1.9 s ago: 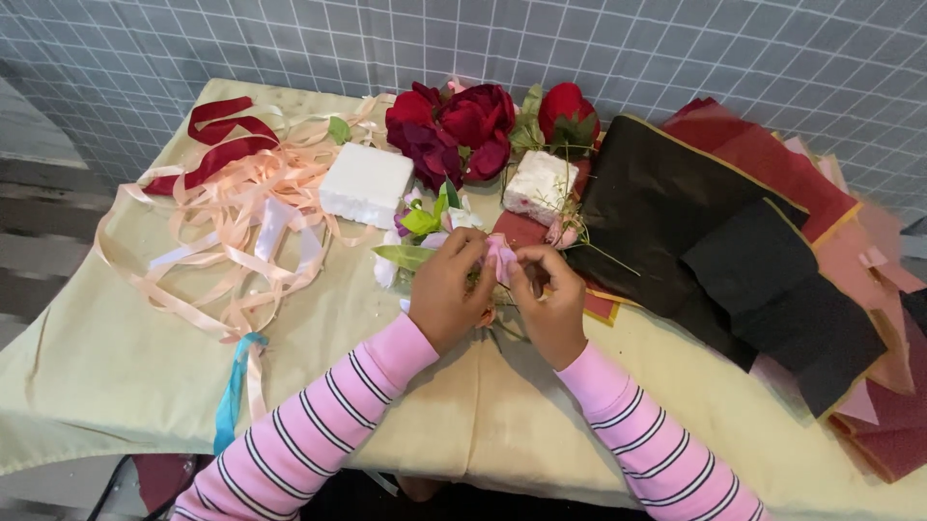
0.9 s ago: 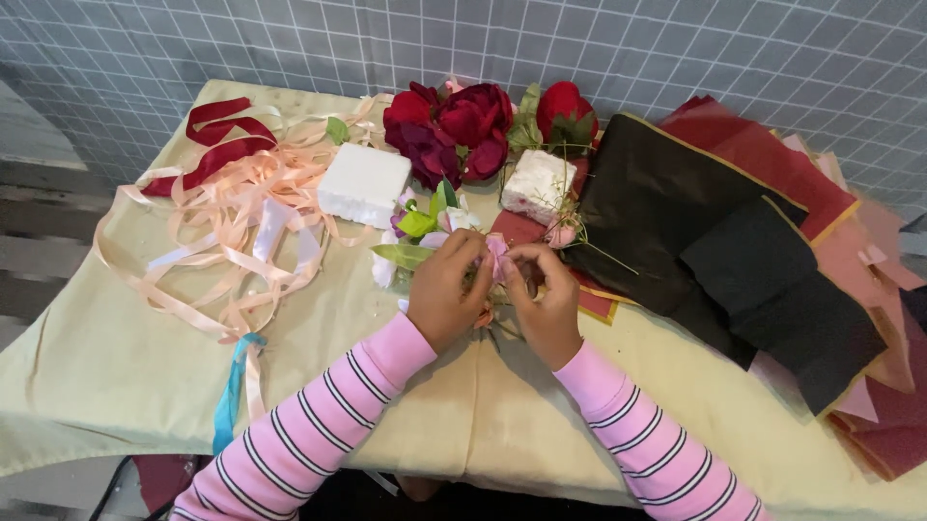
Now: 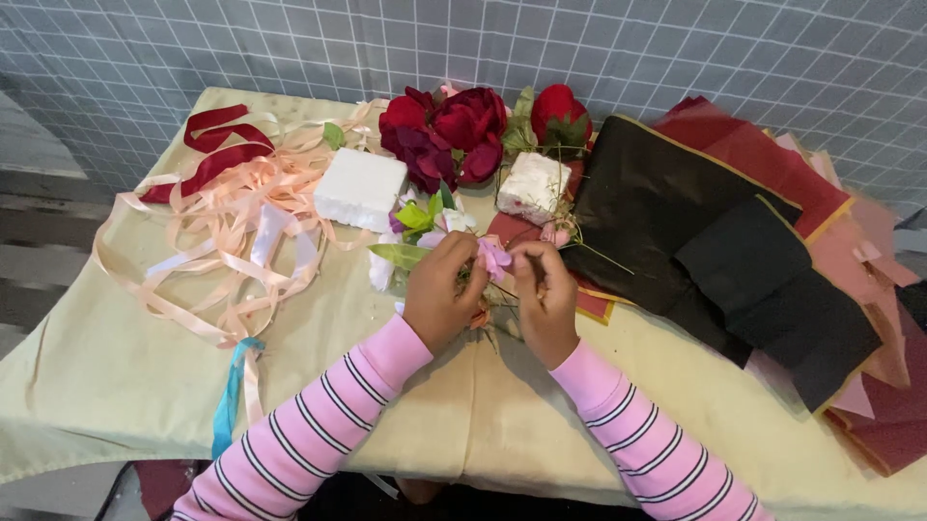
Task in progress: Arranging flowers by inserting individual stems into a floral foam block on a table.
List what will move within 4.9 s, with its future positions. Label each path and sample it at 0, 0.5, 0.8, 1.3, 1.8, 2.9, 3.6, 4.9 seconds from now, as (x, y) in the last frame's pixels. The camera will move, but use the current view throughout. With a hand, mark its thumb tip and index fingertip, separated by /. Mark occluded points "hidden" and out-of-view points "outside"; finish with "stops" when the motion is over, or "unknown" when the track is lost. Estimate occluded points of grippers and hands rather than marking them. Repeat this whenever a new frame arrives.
small lilac-pink flower on a stem: (492, 258) (494, 254) (514, 246) (504, 257) (501, 233) (506, 238) (485, 237) (489, 229)
left hand: (485, 259)/(478, 268) (460, 243)/(485, 263) (475, 253)/(496, 276) (471, 263)/(509, 276) (456, 240)/(490, 231) (458, 238)/(495, 232) (475, 250)/(479, 223) (470, 249)/(482, 219)
right hand: (521, 256)/(509, 256) (509, 263)/(507, 249) (515, 260)/(519, 247) (505, 271)/(512, 249) (526, 242)/(526, 219) (521, 261)/(508, 211) (474, 290)/(481, 225) (488, 276)/(499, 214)

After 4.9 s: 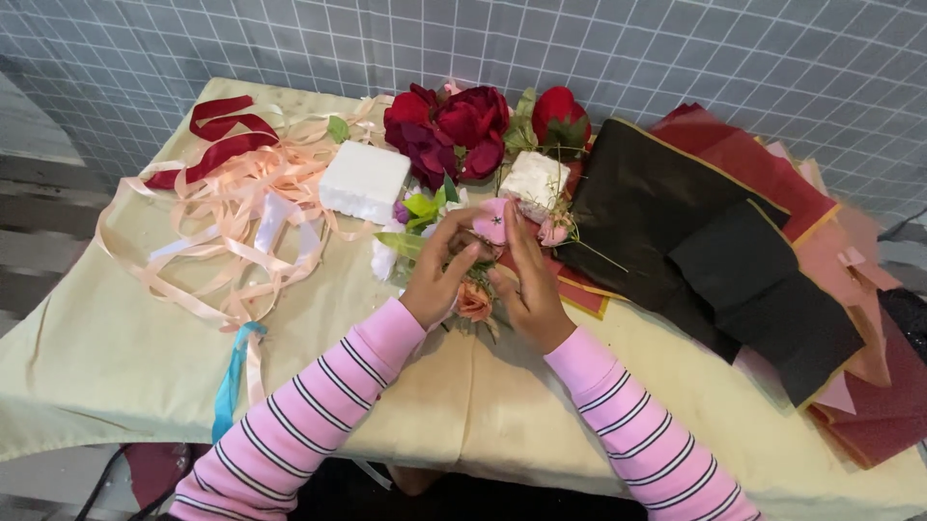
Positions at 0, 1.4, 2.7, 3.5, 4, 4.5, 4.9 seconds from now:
small lilac-pink flower on a stem: (492, 221) (522, 250) (502, 217) (505, 235) (491, 248) stops
left hand: (474, 240)/(486, 212) (477, 257)/(487, 216) (459, 241)/(501, 241) (467, 235)/(499, 249) (461, 233)/(476, 262) (463, 231)/(474, 264) (457, 251)/(488, 223)
right hand: (490, 267)/(503, 207) (531, 244)/(517, 219) (524, 261)/(532, 206) (558, 242)/(517, 210) (527, 260)/(488, 225) (499, 275)/(480, 233) (512, 269)/(493, 227)

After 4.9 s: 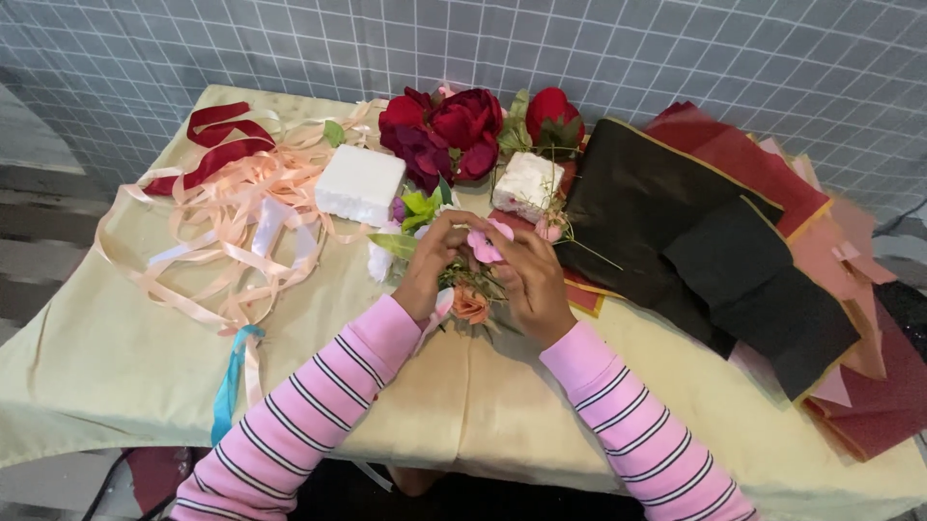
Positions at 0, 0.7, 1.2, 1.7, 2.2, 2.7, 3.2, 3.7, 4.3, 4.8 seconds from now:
small lilac-pink flower on a stem: (490, 242) (464, 226) (422, 205) (439, 209) stops
pink rose sprig with white buds: (549, 227) (549, 227) (549, 227) (549, 227) (540, 232) (540, 201) (502, 232) (517, 223) (511, 245) (490, 229)
left hand: (452, 251)/(483, 223) (446, 236)/(464, 228) (404, 196)/(412, 216) (484, 264)/(489, 234) (486, 258)/(487, 235) (485, 253)/(487, 216) (453, 238)/(464, 238) (502, 273)/(505, 243) (472, 243)/(473, 223) (461, 223)/(446, 221)
right hand: (507, 268)/(488, 227) (493, 254)/(488, 235) (487, 263)/(475, 245) (519, 255)/(508, 246) (563, 252)/(572, 247) (552, 235)/(549, 226) (521, 247)/(522, 250) (534, 241)/(531, 216) (509, 248)/(528, 200) (547, 233)/(549, 204)

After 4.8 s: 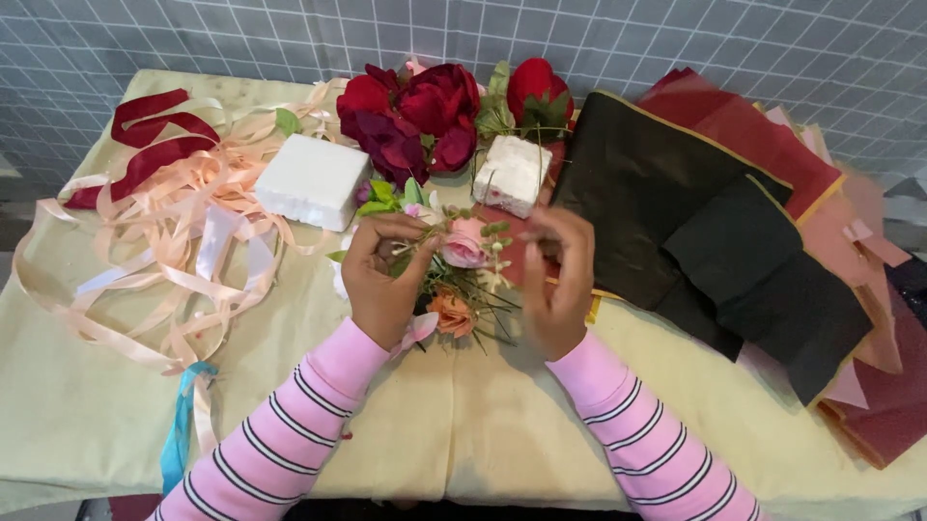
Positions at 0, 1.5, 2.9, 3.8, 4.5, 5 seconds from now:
pink rose sprig with white buds: (466, 245) (471, 274) (472, 282) (475, 282) (465, 274) (463, 273)
left hand: (433, 236)/(414, 235) (464, 263)/(460, 255) (469, 267)/(454, 283) (465, 272)/(464, 278) (453, 270)/(461, 265) (455, 264)/(462, 265)
right hand: (533, 247)/(534, 211) (484, 256)/(482, 253) (476, 260)/(481, 285) (493, 248)/(495, 263) (479, 261)/(483, 255) (474, 261)/(487, 260)

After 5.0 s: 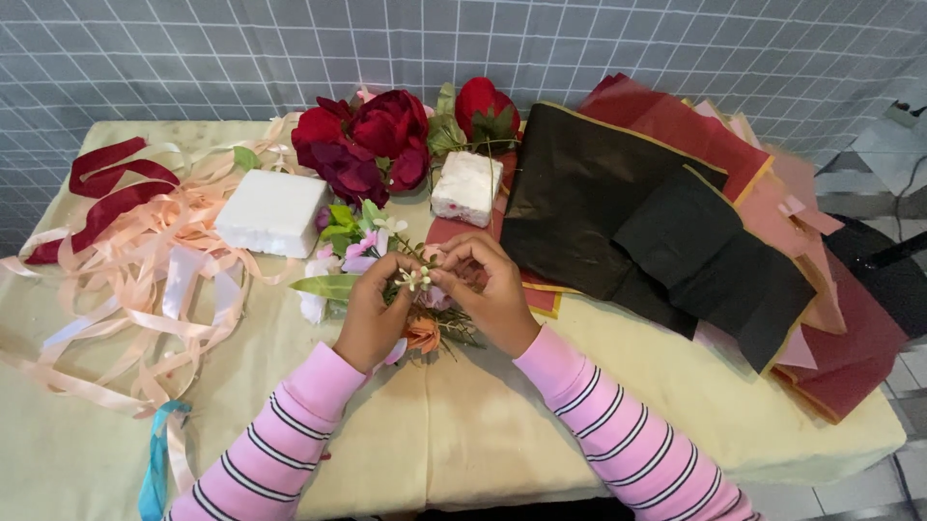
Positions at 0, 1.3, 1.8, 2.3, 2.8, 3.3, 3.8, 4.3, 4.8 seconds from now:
pink rose sprig with white buds: (423, 282) (430, 279) (428, 283) (439, 280) (441, 287) (439, 290) (442, 281) (433, 277) (432, 278)
left hand: (417, 275)/(424, 275) (419, 274)/(427, 274) (409, 276)/(424, 280) (414, 265)/(422, 254) (428, 275)/(432, 274) (426, 278)/(429, 281) (430, 284)/(432, 283) (425, 271)/(423, 267) (417, 272)/(420, 271)
right hand: (432, 270)/(445, 267) (438, 259)/(431, 269) (441, 260)/(428, 259) (445, 255)/(444, 260) (441, 262)/(440, 261) (435, 267)/(435, 269) (446, 258)/(446, 263) (434, 263)/(432, 253) (436, 268)/(435, 261)

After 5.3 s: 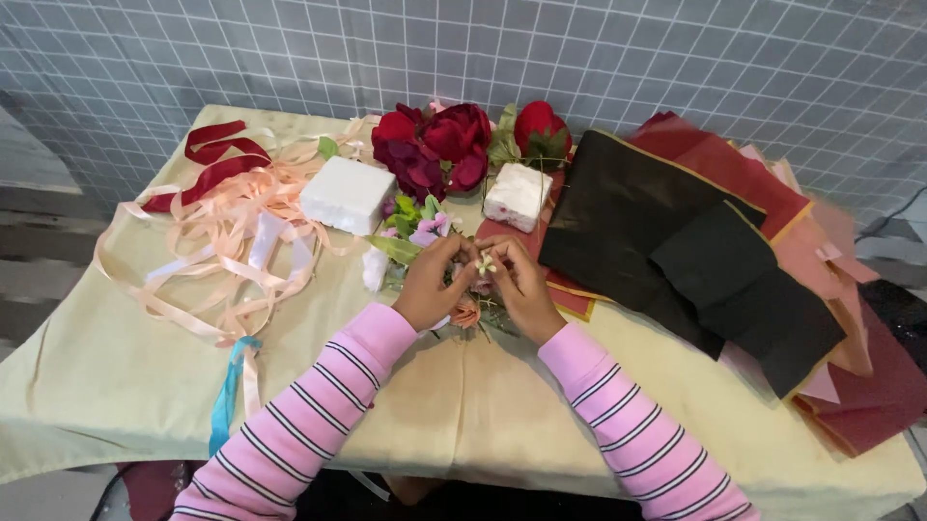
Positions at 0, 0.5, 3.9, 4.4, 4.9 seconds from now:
left hand: (479, 266)/(476, 262) (461, 260)/(468, 250) unknown
right hand: (490, 255)/(488, 272) (520, 237)/(499, 255) (483, 260)/(484, 252) (483, 258)/(484, 247) (495, 245)/(498, 230)

